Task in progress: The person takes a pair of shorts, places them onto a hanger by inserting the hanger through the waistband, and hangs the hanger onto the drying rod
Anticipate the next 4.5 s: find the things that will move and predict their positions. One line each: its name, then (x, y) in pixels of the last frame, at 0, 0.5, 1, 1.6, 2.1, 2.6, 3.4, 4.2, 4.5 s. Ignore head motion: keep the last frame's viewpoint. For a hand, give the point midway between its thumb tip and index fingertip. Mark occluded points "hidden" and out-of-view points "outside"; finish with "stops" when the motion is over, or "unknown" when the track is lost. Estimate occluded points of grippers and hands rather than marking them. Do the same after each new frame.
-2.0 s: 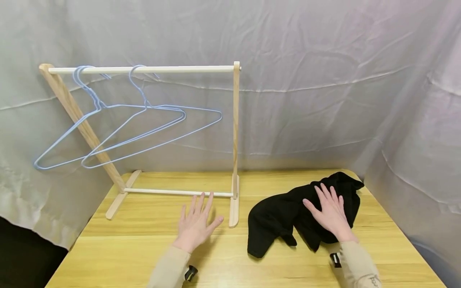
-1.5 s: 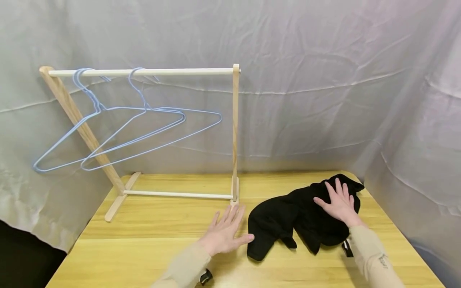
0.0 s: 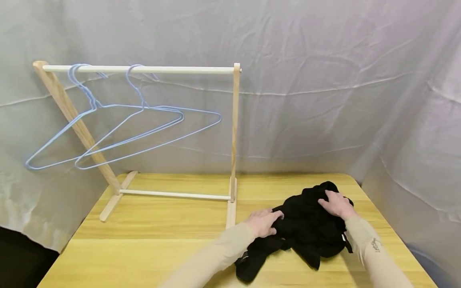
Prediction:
black shorts with white drawstring: (299, 224) (265, 219) (256, 228) (251, 224) (250, 224) (258, 229) (259, 228) (264, 218) (273, 186)
left hand: (279, 225) (245, 208) (242, 216) (285, 239) (288, 252) (262, 237) (258, 225) (232, 193) (227, 141)
right hand: (324, 194) (304, 194) (298, 199) (309, 203) (308, 212) (317, 193) (306, 179) (321, 168) (347, 112)

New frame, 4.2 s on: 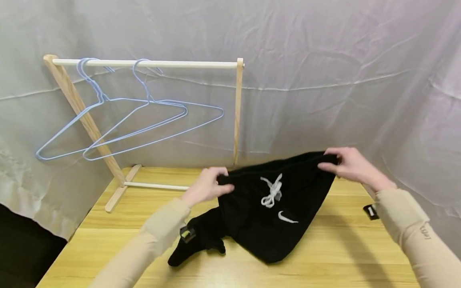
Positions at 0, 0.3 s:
black shorts with white drawstring: (265, 210) (274, 178)
left hand: (234, 186) (230, 135)
right hand: (321, 163) (347, 108)

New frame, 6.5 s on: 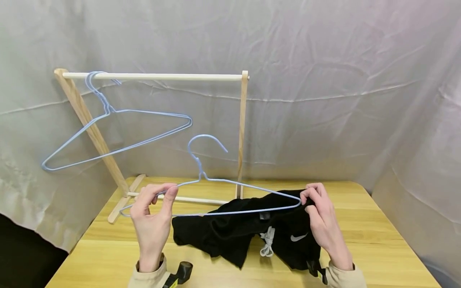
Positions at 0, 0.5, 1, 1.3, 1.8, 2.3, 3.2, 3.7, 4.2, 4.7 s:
light blue wire hanger: (205, 194) (211, 195) (231, 198) (234, 200) (253, 206) (264, 210) (291, 199) (297, 197) stops
left hand: (176, 187) (183, 189) (200, 195) (201, 196) (223, 201) (234, 203) (250, 220) (253, 254) (253, 262) (249, 260)
right hand: (308, 205) (307, 205) (304, 206) (303, 206) (296, 207) (286, 202) (298, 193) (308, 190) stops

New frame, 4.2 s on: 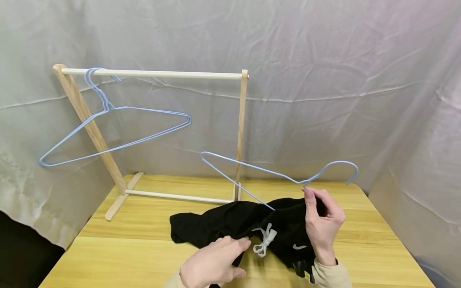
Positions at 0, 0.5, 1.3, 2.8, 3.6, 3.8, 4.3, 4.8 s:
light blue wire hanger: (295, 197) (297, 196) (301, 196) (305, 196) (300, 197) (296, 199) (296, 204) (295, 211)
left hand: (250, 261) (246, 258) (250, 242) (214, 220) (208, 196) (203, 195) (201, 198) (205, 204)
right hand: (307, 190) (309, 189) (316, 189) (321, 188) (312, 190) (308, 191) (309, 197) (307, 203)

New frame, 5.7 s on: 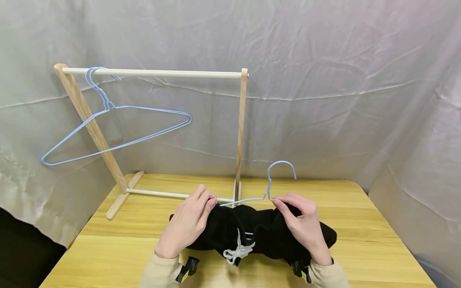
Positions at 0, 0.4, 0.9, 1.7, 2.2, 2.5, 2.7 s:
light blue wire hanger: (265, 212) (260, 212) (260, 213) (250, 205) (247, 201) stops
left hand: (217, 203) (227, 205) (235, 206) (219, 199) (216, 195) stops
right hand: (274, 203) (269, 203) (271, 203) (280, 200) (284, 198) stops

